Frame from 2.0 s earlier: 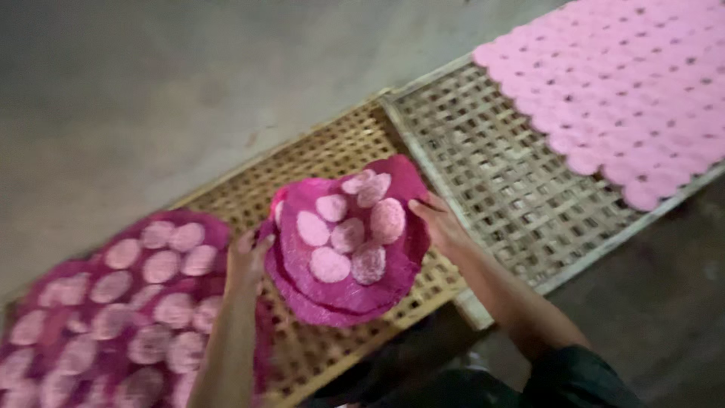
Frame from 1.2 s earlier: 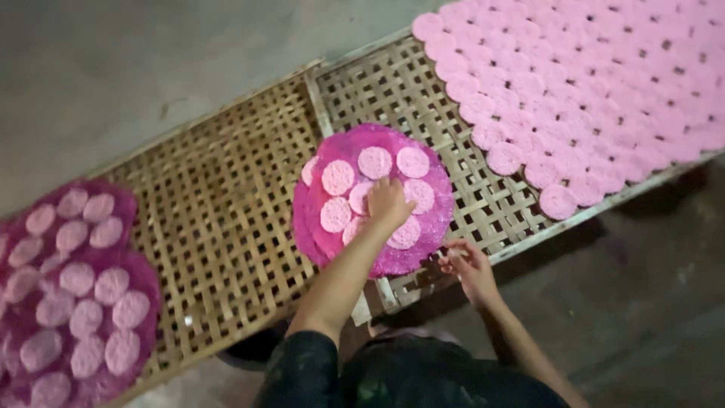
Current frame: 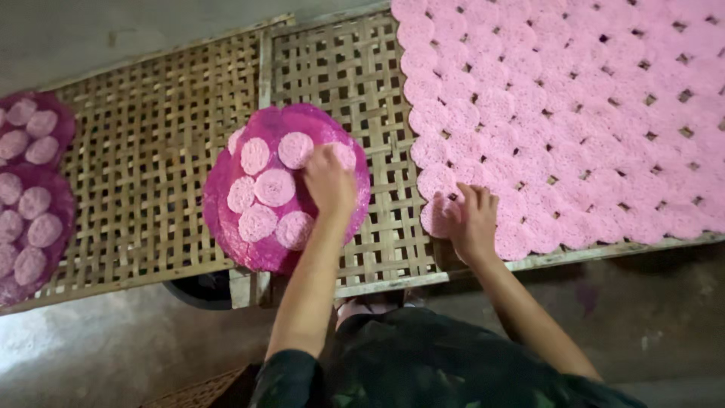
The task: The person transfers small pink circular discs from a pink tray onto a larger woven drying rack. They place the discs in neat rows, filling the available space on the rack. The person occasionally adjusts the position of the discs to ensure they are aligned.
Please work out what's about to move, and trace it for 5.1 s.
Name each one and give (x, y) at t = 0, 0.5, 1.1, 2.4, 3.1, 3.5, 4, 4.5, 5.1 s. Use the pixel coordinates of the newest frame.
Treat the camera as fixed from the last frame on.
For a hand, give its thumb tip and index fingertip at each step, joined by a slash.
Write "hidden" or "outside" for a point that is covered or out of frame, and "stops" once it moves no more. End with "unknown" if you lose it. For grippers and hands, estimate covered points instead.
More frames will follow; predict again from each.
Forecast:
small pink disc: (439, 218) (434, 212) (428, 205) hidden hidden hidden hidden hidden hidden
small pink disc: (340, 156) (436, 217) (433, 243) hidden hidden hidden hidden hidden hidden
small pink disc: (296, 150) (296, 150) (296, 150) (414, 7) outside stops
small pink disc: (255, 156) (255, 156) (255, 156) (261, 136) (372, 12) outside stops
small pink disc: (274, 187) (274, 187) (274, 187) (274, 187) (274, 187) (312, 171) (319, 72) (339, 6) outside
small pink disc: (241, 194) (241, 194) (241, 194) (241, 194) (241, 194) (241, 194) (241, 194) (268, 181) (241, 187)
left hand: (344, 170)/(331, 150) (436, 225)/(430, 205) (409, 230)/(406, 209) (246, 126)/(243, 124) (337, 84)/(327, 63) (307, 157)/(299, 142) (321, 63)/(315, 65) (279, 150)/(263, 137) (220, 162)/(212, 159)
right hand: (452, 209)/(457, 191) (450, 206)/(439, 201) (440, 243)/(439, 213) outside outside outside (324, 42)/(324, 76) (352, 1)/outside (303, 63)/(297, 57)

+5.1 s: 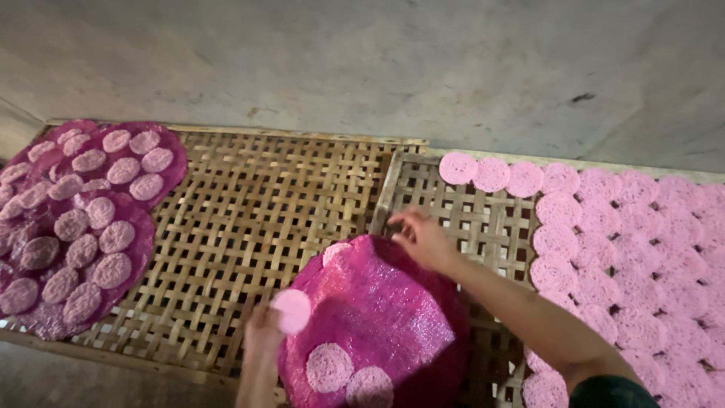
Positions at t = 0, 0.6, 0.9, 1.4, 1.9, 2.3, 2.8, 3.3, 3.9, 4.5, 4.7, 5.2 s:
round magenta mesh mat: (373, 326) (373, 326) (373, 326) (373, 326) (373, 326) (373, 326) (373, 326) (373, 326) (373, 326) (373, 326) (373, 326) (416, 311)
small pink disc: (458, 169) (465, 155) (468, 149) (472, 140) (464, 160) (446, 168) stops
small pink disc: (290, 311) (428, 159) (433, 153) (438, 153) (412, 161) stops
small pink disc: (328, 367) (328, 367) (328, 367) (328, 367) (328, 367) (319, 372) (334, 368) (495, 219) (505, 206) stops
small pink disc: (369, 389) (369, 389) (369, 389) (369, 389) (369, 389) (369, 389) (369, 389) (358, 373) (410, 333) (507, 236) (500, 234) (500, 234)
left hand: (280, 308)/(275, 295) (416, 159)/(412, 154) (421, 151)/(415, 144) (427, 153)/(421, 143) (405, 208)/(402, 192) (319, 350)/(314, 324) (343, 372)/(341, 358) (351, 381)/(354, 350) (424, 358)/(415, 347) (385, 377)/(381, 357) (372, 381)/(368, 362) (358, 377)/(351, 360)
right hand: (397, 238)/(392, 225) (442, 155)/(441, 147) (455, 147)/(456, 134) (476, 133)/(478, 122) (476, 153)/(481, 135) (359, 319)/(356, 303) (378, 355)/(353, 372) (504, 214)/(507, 201) (433, 321)/(421, 329) (516, 242)/(521, 227) (486, 258)/(498, 240) (505, 312)/(512, 296)

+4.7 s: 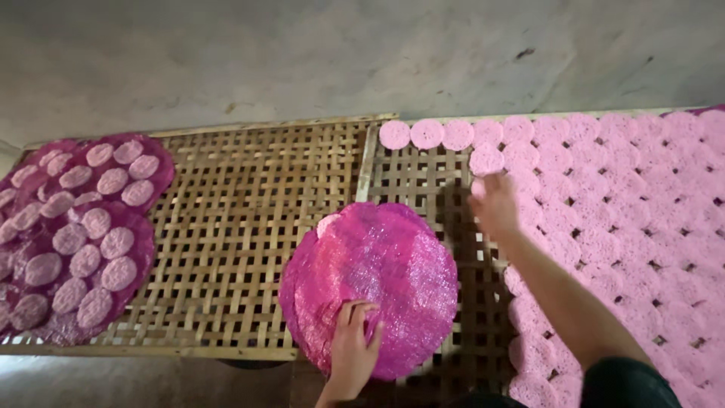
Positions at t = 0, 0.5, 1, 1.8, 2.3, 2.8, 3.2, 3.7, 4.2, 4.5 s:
round magenta mesh mat: (368, 290) (412, 261) (680, 284) (652, 279) stops
small pink disc: hidden hidden (399, 268) (479, 241) (460, 234) stops
small pink disc: hidden hidden (355, 242) (364, 256) (398, 271) (440, 267) (449, 284) stops
small pink disc: hidden hidden (390, 306) (390, 306) (390, 306) (367, 303) (396, 323) (465, 307) (449, 314) (449, 314)
small pink disc: hidden hidden (360, 325) (360, 325) (360, 325) (360, 325) (360, 325) (365, 339) (441, 341) (465, 340)
small pink disc: hidden hidden (335, 294) (335, 294) (335, 294) (335, 294) (335, 294) (335, 294) (336, 306) (337, 313)
left hand: (380, 323)/(374, 307) (367, 323)/(358, 308) (389, 263)/(376, 242) (360, 254)/(350, 235) (407, 277)/(403, 266) (361, 308)/(358, 281) (401, 340)/(396, 319) (357, 347)/(357, 335) (353, 321)/(360, 298) (331, 320)/(330, 303)
right hand: (467, 204)/(475, 186) (491, 246)/(495, 229) outside (484, 226)/(487, 213) (443, 253)/(427, 254) (457, 250)/(460, 239) (418, 299)/(407, 302) (476, 300)/(481, 280) (447, 343)/(446, 326) (471, 331)/(483, 316)

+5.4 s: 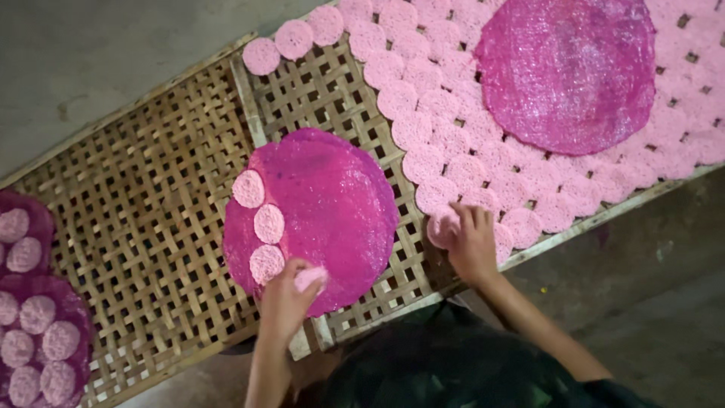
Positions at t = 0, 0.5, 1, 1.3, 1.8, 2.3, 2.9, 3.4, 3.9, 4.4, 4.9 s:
round magenta mesh mat: (310, 221) (310, 221) (310, 221) (310, 221) (310, 221) (310, 221) (310, 221) (310, 221) (310, 221) (317, 203) (146, 232)
small pink disc: (310, 279) (449, 266) (460, 252) hidden hidden hidden hidden hidden hidden hidden hidden
small pink disc: (248, 188) (248, 188) (245, 198) (264, 181) (315, 106) (337, 35) (348, 22) stops
small pink disc: (268, 223) (268, 223) (268, 223) (268, 223) (271, 211) (274, 199) (294, 82) (303, 40) (310, 38) stops
small pink disc: (266, 264) (266, 264) (266, 264) (266, 264) (266, 264) (266, 264) (266, 264) (282, 235) (336, 90) (355, 53) (361, 55)
left hand: (326, 279)/(316, 270) (304, 230)/(288, 217) (263, 211)/(237, 201) (264, 178)/(242, 176) (312, 150)/(275, 120) (273, 218)/(276, 196) (300, 134)/(275, 113) (292, 241)/(287, 236) (300, 153)/(271, 138) (241, 194)/(242, 194) (206, 179)/(196, 169)
right hand: (445, 235)/(445, 215) (454, 267)/(453, 246) (453, 243)/(453, 217) (370, 206)/(363, 187) (325, 98)/(318, 94) (350, 30)/(341, 11) (307, 82)/(308, 91) (310, 43)/(299, 20) (352, 90)/(351, 85) (356, 65)/(348, 40) (350, 160)/(343, 144)

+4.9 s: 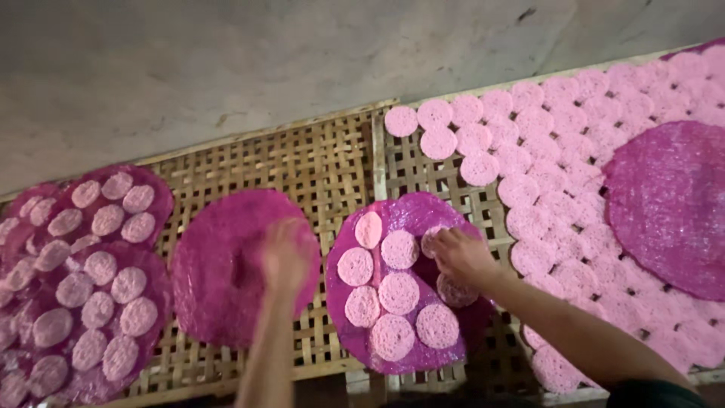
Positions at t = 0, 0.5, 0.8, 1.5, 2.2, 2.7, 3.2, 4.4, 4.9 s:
small pink disc: (436, 241) (438, 182) (445, 179) (440, 169) stops
small pink disc: (368, 230) (362, 235) (354, 217) (483, 206) (479, 196) stops
small pink disc: (400, 249) (400, 249) (400, 249) (398, 255) (487, 242) (485, 225) stops
small pink disc: (457, 290) (457, 290) (457, 290) (457, 290) (458, 298) (486, 311) (489, 265) (488, 255) (488, 255)
small pink disc: (437, 325) (437, 325) (437, 325) (437, 325) (437, 325) (434, 325) (430, 325) (492, 290) (492, 290)
small pink disc: (399, 292) (399, 292) (399, 292) (399, 292) (399, 292) (399, 292) (399, 292) (451, 346) (485, 335)
left hand: (307, 235)/(302, 224) (362, 241)/(359, 236) (349, 224)/(345, 214) (390, 263)/(383, 236) (450, 303)/(448, 271) (493, 334)/(487, 314) (425, 329)/(422, 312) (450, 383)/(441, 347) (391, 343)/(385, 329)
right hand: (437, 258)/(434, 241) (446, 181)/(448, 171) (454, 171)/(452, 150) (492, 204)/(495, 188) (496, 240)/(496, 224) (505, 293)/(487, 297) (498, 264)/(504, 242) (460, 354)/(454, 341) (494, 343)/(505, 323)

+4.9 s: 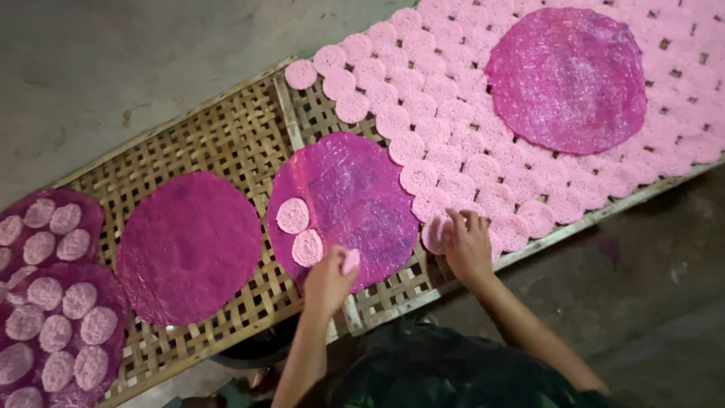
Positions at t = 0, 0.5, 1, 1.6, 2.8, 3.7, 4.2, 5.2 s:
round magenta mesh mat: (189, 248) (189, 248) (189, 248) (189, 248) (189, 248) (298, 179) (385, 123) hidden
round magenta mesh mat: (343, 211) (343, 211) (343, 211) (314, 215) (272, 184) (222, 225) (385, 112) (518, 73)
small pink disc: (438, 235) (449, 219) (449, 219) (449, 219) (449, 219) hidden hidden hidden
small pink disc: (349, 263) (449, 267) (473, 244) (473, 244) (473, 244) hidden hidden hidden
small pink disc: (292, 215) (292, 215) (292, 215) (285, 202) (375, 109) stops
small pink disc: (307, 248) (307, 248) (307, 248) (281, 242) (321, 162) (388, 135) stops
left hand: (357, 267)/(349, 258) (394, 269)/(381, 255) (301, 239)/(279, 232) (267, 233)/(282, 229) (229, 218)/(219, 224) (175, 270)/(156, 264) (372, 172)/(358, 143) (228, 291)/(215, 290)
right hand: (447, 237)/(450, 215) (459, 268)/(458, 252) (398, 246)/(396, 230) (290, 215)/(298, 203) (335, 166)/(333, 156) (396, 185)/(394, 170) (398, 111)/(393, 118) (462, 88)/(486, 59)

